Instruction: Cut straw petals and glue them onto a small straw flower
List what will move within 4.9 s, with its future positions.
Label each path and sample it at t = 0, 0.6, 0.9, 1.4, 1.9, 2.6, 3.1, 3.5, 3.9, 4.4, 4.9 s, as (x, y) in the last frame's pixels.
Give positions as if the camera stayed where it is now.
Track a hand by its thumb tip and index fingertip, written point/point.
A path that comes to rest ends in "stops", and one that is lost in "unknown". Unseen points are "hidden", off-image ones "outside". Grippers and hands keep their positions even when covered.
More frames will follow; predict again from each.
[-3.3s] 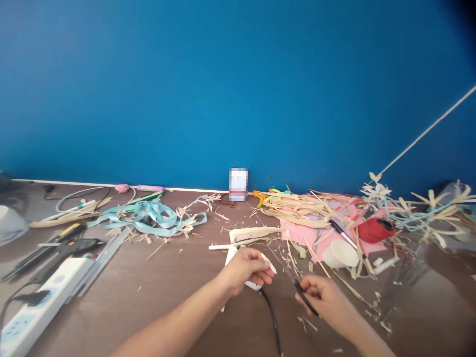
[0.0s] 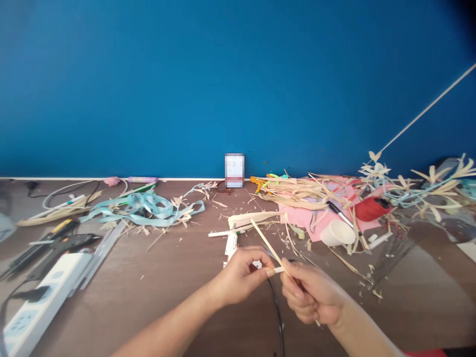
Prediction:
thin wooden stick: (280, 263) (311, 236) (274, 255) (308, 243) (279, 243) (265, 248) (271, 276) (305, 257) (266, 260) (268, 270) (281, 279)
small straw petal: (275, 271) (276, 256) (283, 257) (271, 259) (270, 254) (269, 254) (269, 278) (263, 258) (272, 261) (272, 284) (276, 290)
left hand: (277, 269)/(274, 277) (273, 263)/(269, 269) (277, 262)/(274, 271) (266, 264)/(264, 271) (268, 263)/(270, 259) (263, 256)/(260, 259) (271, 274)/(269, 278) (255, 261)/(253, 267) (267, 267)/(264, 271) (273, 284)/(272, 290) (271, 294)/(270, 297)
right hand: (283, 255)/(300, 294) (310, 236)/(311, 264) (277, 262)/(285, 286) (304, 244)/(313, 278) (267, 260)/(272, 265) (270, 256)/(269, 276) (271, 268)/(286, 312) (310, 249)/(305, 273) (272, 271)/(273, 287) (270, 270)/(275, 304) (282, 277)/(288, 317)

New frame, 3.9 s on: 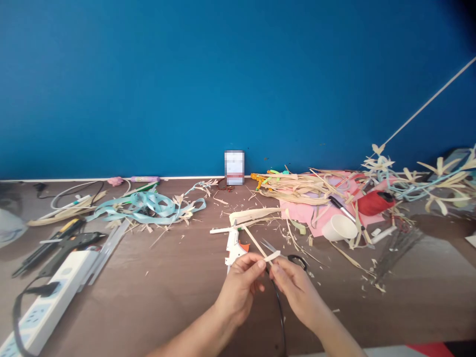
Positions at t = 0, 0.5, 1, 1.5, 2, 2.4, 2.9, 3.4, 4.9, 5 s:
black-handled scissors: (287, 261) (287, 261) (287, 261) (287, 261) (287, 261) (287, 261) (285, 263) (269, 279) hidden (278, 279)
thin wooden stick: (263, 255) (266, 264) (279, 273) (285, 254) (279, 253) (325, 247) (322, 253) stops
small straw petal: (272, 256) (271, 279) (276, 284) (268, 256) (274, 270) (260, 256) (258, 251) (259, 248) (268, 255) (267, 255)
left hand: (267, 262)/(264, 266) (273, 279)/(272, 285) (271, 288)/(270, 291) (265, 265)/(264, 269) (279, 283)/(281, 273) (268, 260)/(264, 262) (260, 251)/(257, 253) (259, 249)/(256, 248) (266, 254)/(266, 255) (265, 254)/(266, 255)
right hand: (272, 266)/(273, 282) (270, 265)/(275, 298) (281, 271)/(288, 310) (272, 259)/(271, 262) (271, 272)/(275, 280) (333, 261)/(327, 250) (295, 270)/(292, 267) (285, 292)/(276, 293) unknown

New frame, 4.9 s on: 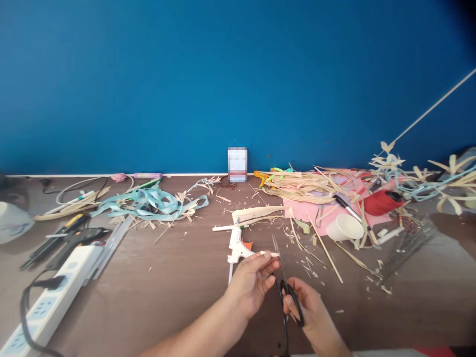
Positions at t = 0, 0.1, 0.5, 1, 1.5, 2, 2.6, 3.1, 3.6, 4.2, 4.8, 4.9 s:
black-handled scissors: hidden (287, 285) (298, 291) (307, 293) (310, 295) (308, 294) (309, 279) (298, 267) (306, 264) (288, 285) stops
small straw petal: (271, 254) (271, 254) (269, 256) (267, 262) (268, 264) (268, 263) (270, 264) (278, 276) (282, 274) (277, 259) stops
left hand: (269, 253)/(269, 254) (269, 253)/(269, 254) (269, 253)/(270, 256) (268, 259)/(268, 266) (268, 261)/(269, 268) (268, 261)/(268, 268) (268, 258)/(271, 263) (278, 276)/(277, 279) (285, 282)/(280, 285) (282, 265)/(276, 264) (283, 270)/(275, 267) (283, 271)/(275, 267)

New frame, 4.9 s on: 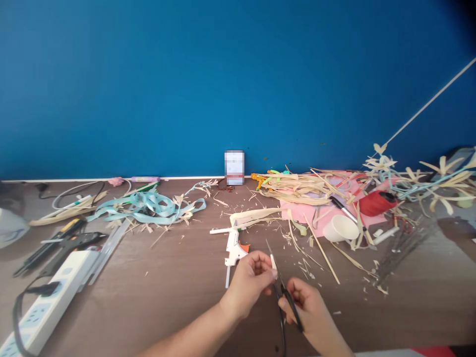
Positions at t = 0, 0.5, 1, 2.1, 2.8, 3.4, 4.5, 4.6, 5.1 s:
black-handled scissors: (283, 289) (283, 290) (284, 290) (299, 280) (292, 287) stops
thin wooden stick: (325, 256) (325, 256) (325, 256) (325, 256) (326, 247) (271, 253) (254, 237) (260, 244) (243, 252)
small straw petal: (273, 263) (273, 265) (275, 266) (271, 265) (276, 260) (280, 259) (272, 239) (274, 242) (263, 260)
left hand: (279, 272)/(272, 268) (279, 273)/(272, 270) (281, 274)/(272, 271) (274, 265)/(273, 272) (279, 266)/(276, 271) (279, 267)/(277, 273) (271, 245)/(269, 249) (270, 247)/(268, 251) (266, 259)/(265, 264)
right hand: (276, 299)/(290, 303) (277, 301)/(291, 305) (278, 303)/(292, 306) (306, 295)/(307, 294) (327, 262)/(326, 265) (278, 263)/(287, 278) (270, 247)/(273, 256) (268, 248)/(274, 261) (262, 250)/(271, 282)

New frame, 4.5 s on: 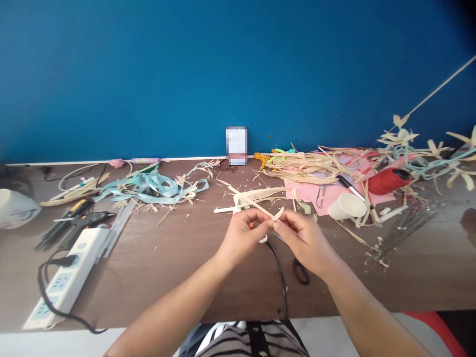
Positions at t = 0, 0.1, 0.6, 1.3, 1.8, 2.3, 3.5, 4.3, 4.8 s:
thin wooden stick: (260, 209) (269, 217) (261, 227) (269, 187) (267, 190) (300, 181) (303, 201) (287, 190) (285, 198)
small straw petal: (277, 215) (279, 219) (269, 235) (256, 215) (255, 221) (284, 192) hidden hidden hidden
long tapered straw strip: (297, 213) (297, 213) (297, 213) (297, 213) (297, 213) (297, 213) (297, 213) (278, 210) (268, 217)
left hand: (277, 222)/(274, 225) (275, 224)/(274, 228) (272, 234)/(270, 239) (251, 221)/(250, 227) (255, 225)/(253, 231) (250, 228)/(248, 233) (201, 195)/(199, 193) (208, 198)/(207, 198) (246, 213)/(248, 200)
right hand: (276, 223)/(279, 232) (274, 224)/(279, 237) (267, 225)/(276, 256) (277, 194)/(286, 220) (259, 214)/(265, 218) (289, 195)/(290, 199) (298, 214)/(301, 215) (276, 204)/(279, 209) (268, 220)/(270, 221)

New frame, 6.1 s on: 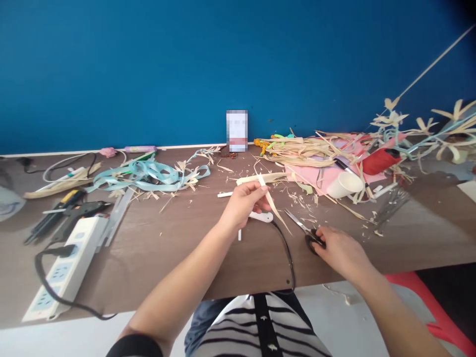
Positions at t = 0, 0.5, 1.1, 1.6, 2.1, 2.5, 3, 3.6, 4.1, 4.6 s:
black-handled scissors: (309, 234) (307, 206) (308, 194) (294, 189) (312, 194) (317, 195) (297, 177) (290, 183) (296, 180) (292, 216)
long tapered straw strip: (270, 200) (262, 178) (257, 171) (258, 172) (272, 175) (277, 170) (273, 171) (269, 184) (267, 188) (271, 193)
left hand: (271, 185)/(270, 191) (259, 166)/(262, 173) (256, 168)/(257, 176) (256, 170)/(260, 176) (272, 175)/(275, 182) (277, 173)/(278, 180) (277, 172)/(279, 177) (268, 187)/(270, 190) (266, 193)/(267, 190) (272, 195)/(271, 191)
right hand: (315, 241)/(318, 239) (306, 214)/(306, 213) (305, 201)/(306, 198) (293, 198)/(297, 195) (312, 201)/(317, 199) (317, 199)/(324, 199) (290, 184)/(293, 189) (290, 190)/(296, 186) (291, 182)/(297, 184) (288, 217)/(291, 221)

